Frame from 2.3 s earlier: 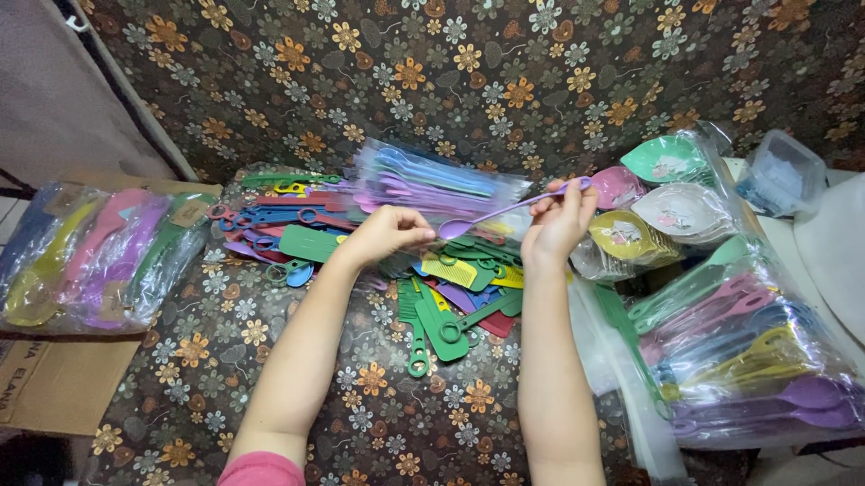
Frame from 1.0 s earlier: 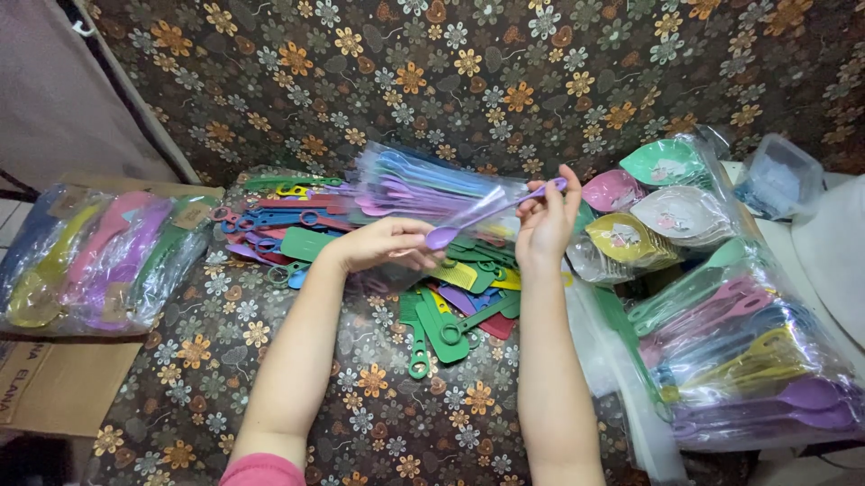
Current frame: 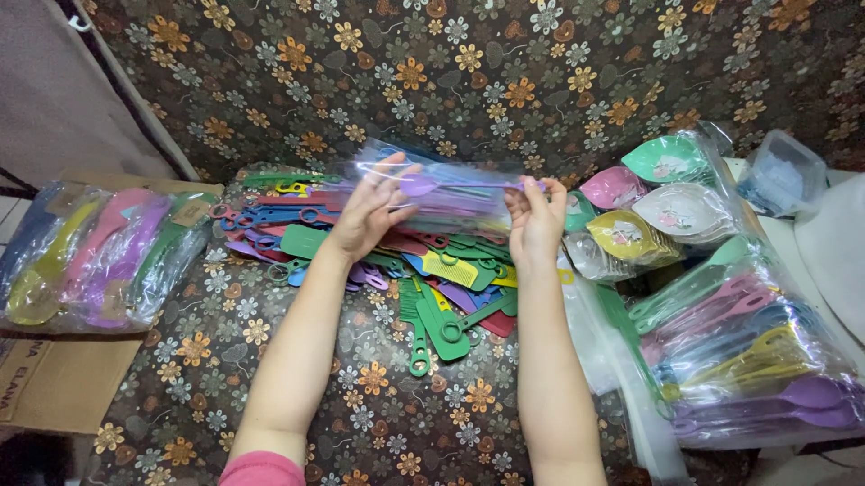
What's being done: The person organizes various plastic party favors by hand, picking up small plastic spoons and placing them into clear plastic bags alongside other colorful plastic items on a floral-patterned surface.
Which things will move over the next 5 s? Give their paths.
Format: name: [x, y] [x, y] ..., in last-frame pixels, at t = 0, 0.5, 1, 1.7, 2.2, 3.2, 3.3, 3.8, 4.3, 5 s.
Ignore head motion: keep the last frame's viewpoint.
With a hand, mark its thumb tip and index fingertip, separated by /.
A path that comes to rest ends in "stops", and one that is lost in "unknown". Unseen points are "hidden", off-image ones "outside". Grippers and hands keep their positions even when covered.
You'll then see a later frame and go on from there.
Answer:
purple long-handled plastic spoon: [476, 185] [433, 176] [411, 173] [404, 169] [406, 169] [410, 172] [410, 172] [408, 171] [425, 170] [437, 196]
clear plastic sleeve bag: [435, 186] [413, 169] [387, 166] [392, 167] [395, 169] [398, 166] [398, 166] [402, 167] [419, 170] [435, 196]
left hand: [392, 194]/[403, 155] [365, 164]/[368, 151] [344, 158]/[352, 151] [352, 161]/[364, 153] [359, 161]/[370, 155] [366, 164]/[377, 157] [365, 164]/[374, 156] [368, 162]/[380, 163] [343, 154]/[338, 138] [418, 209]/[416, 176]
right hand: [532, 181]/[544, 183] [514, 178]/[512, 174] [491, 186]/[491, 180] [495, 182]/[485, 176] [489, 183]/[486, 178] [479, 191]/[482, 170] [481, 189]/[488, 167] [484, 188]/[488, 169] [506, 184]/[507, 171] [471, 203]/[466, 200]

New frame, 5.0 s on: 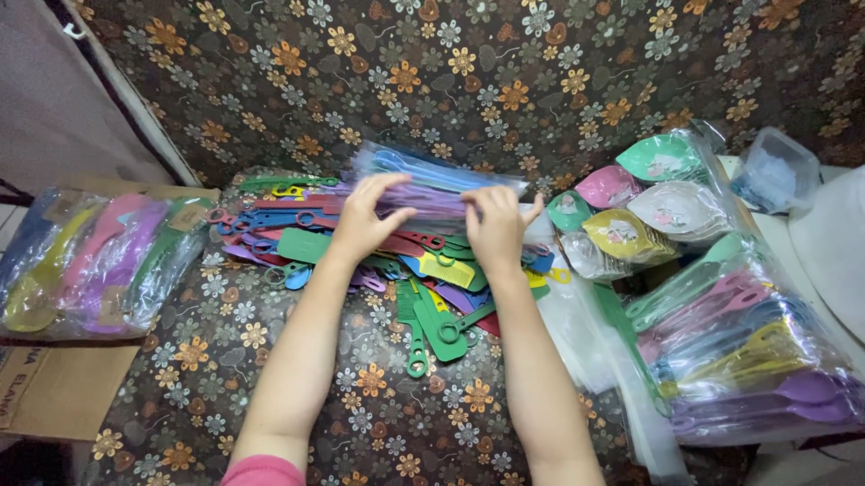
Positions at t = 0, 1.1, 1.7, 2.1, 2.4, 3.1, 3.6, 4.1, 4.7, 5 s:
purple long-handled plastic spoon: [432, 198] [441, 209] [393, 245] [423, 206] stops
clear plastic sleeve bag: [430, 198] [441, 207] [396, 256] [420, 208] stops
left hand: [413, 211]/[411, 179] [391, 201]/[389, 202] [390, 210]/[392, 176] [382, 214]/[377, 167] [378, 212]/[369, 157] [376, 191]/[372, 179] [375, 184]/[366, 155] [378, 186]/[372, 185] [374, 179]/[369, 168] [368, 174]/[368, 160]
right hand: [466, 205]/[461, 202] [451, 202]/[462, 204] [398, 238]/[395, 243] [434, 207]/[426, 204] [443, 205]/[438, 197] [422, 211]/[434, 191] [439, 205]/[443, 191] [426, 215]/[431, 204] [519, 199]/[511, 188] [526, 233]/[534, 218]

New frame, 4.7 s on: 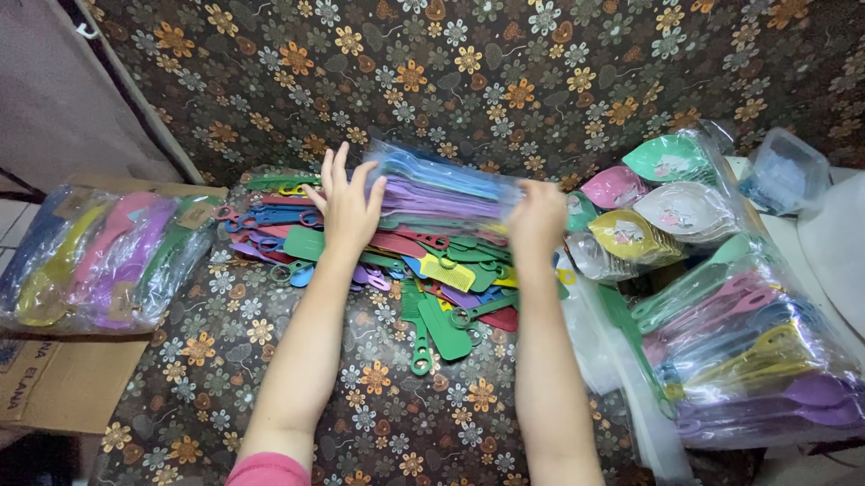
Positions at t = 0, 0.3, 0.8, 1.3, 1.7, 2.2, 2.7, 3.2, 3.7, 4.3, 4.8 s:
pink long-handled plastic spoon: hidden hidden hidden hidden hidden hidden hidden hidden [465, 225] [517, 203] [520, 195]
clear plastic sleeve bag: hidden [531, 220] [536, 217] [463, 194] [409, 248] [413, 250] [332, 187] [326, 195] [340, 240] [379, 288] [376, 295]
left hand: [381, 179]/[377, 168] [376, 173]/[375, 160] [379, 175]/[386, 164] [434, 215]/[438, 209] [425, 213]/[432, 214] [430, 222]/[432, 215] [336, 161]/[340, 168] [311, 156]/[325, 164] [338, 165]/[344, 174] [421, 226]/[423, 234] [427, 234]/[432, 236]
right hand: [526, 199]/[518, 188] [533, 233]/[541, 218] [572, 195]/[577, 197] [537, 177]/[540, 178] [448, 210]/[456, 187] [448, 214]/[456, 197] [412, 249]/[415, 246] [388, 288]/[397, 281] [505, 183]/[500, 196] [579, 181]/[574, 184] [586, 179]/[576, 181]

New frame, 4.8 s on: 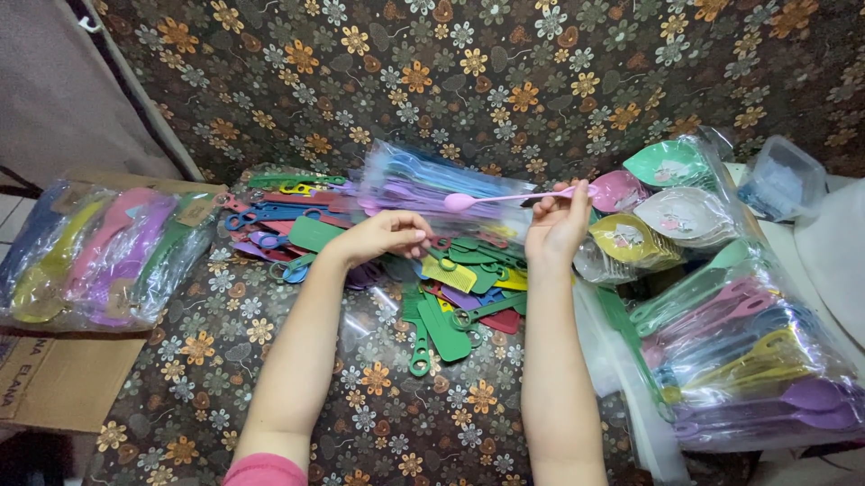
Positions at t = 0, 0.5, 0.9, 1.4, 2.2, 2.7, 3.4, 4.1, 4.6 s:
pink long-handled plastic spoon: [520, 197] [518, 199] [506, 267] [489, 280] [516, 250] [506, 258] [527, 240] [530, 231] [523, 233]
clear plastic sleeve bag: [376, 294] [376, 278] [383, 286] [391, 280] [384, 264] [359, 143] [396, 277] [400, 277] [395, 283]
left hand: [428, 235]/[433, 237] [421, 210]/[424, 213] [432, 221]/[431, 217] [434, 218]/[440, 227] [418, 257]/[432, 240] [308, 172]/[314, 173] [429, 237]/[429, 243] [432, 242]/[432, 250] [434, 245]/[433, 253]
right hand: [586, 183]/[575, 185] [587, 182]/[573, 184] [498, 186]/[495, 186] [441, 219]/[441, 217] [562, 185]/[556, 196] [529, 177]/[513, 187] [618, 209]/[581, 202] [632, 215]/[599, 213] [623, 213]/[591, 210]

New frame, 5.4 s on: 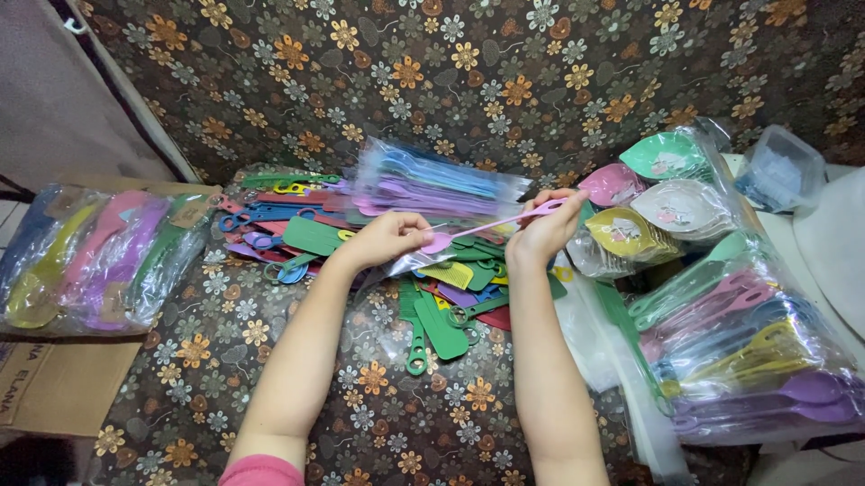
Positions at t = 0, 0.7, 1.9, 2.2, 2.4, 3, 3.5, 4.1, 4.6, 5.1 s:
pink long-handled plastic spoon: [495, 223] [487, 198] [490, 217] [469, 225] [465, 225] [498, 208] [485, 211] [461, 217] [475, 192] [448, 175]
clear plastic sleeve bag: [378, 281] [433, 216] [441, 242] [442, 237] [442, 234] [451, 227] [439, 234] [447, 221] [465, 193] [437, 175]
left hand: [433, 235]/[434, 238] [391, 187]/[415, 193] [422, 232]/[435, 212] [427, 235]/[440, 208] [427, 231]/[438, 212] [428, 237]/[437, 233] [431, 236]/[441, 228] [419, 221]/[428, 215] [390, 182]/[396, 167] [360, 169]/[356, 148]
right hand: [587, 194]/[557, 196] [573, 187]/[552, 185] [579, 184]/[559, 179] [531, 182]/[526, 174] [520, 181]/[520, 174] [550, 175]/[553, 173] [522, 177]/[550, 175] [527, 176]/[535, 177] [566, 173]/[557, 181] [534, 175]/[538, 169]

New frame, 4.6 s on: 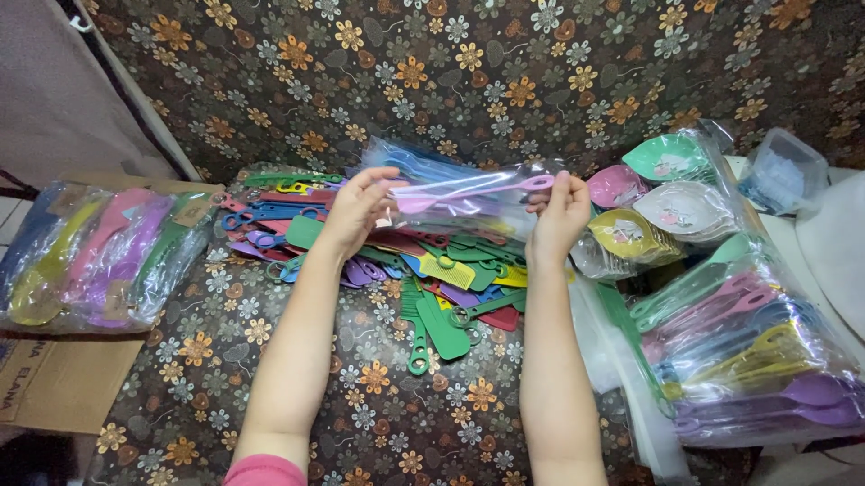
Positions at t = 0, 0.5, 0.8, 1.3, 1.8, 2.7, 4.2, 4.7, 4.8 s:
pink long-handled plastic spoon: [476, 192] [449, 174] [441, 175] [417, 174] [415, 172] [480, 163] [432, 198] stops
clear plastic sleeve bag: [466, 193] [438, 174] [426, 173] [408, 174] [409, 173] [469, 163] [429, 199] stops
left hand: [391, 181]/[397, 167] [362, 168]/[358, 148] [365, 166]/[364, 146] [351, 161]/[350, 157] [360, 164]/[359, 157] [332, 158]/[347, 150] [382, 204]/[382, 165] [392, 200]/[356, 144] [382, 184]/[359, 148]
right hand: [567, 174]/[558, 181] [535, 175]/[539, 169] [524, 179]/[527, 168] [497, 184]/[499, 174] [494, 184]/[495, 175] [514, 177]/[506, 175] [464, 204]/[450, 197] [463, 206]/[448, 197] [469, 210]/[456, 203]

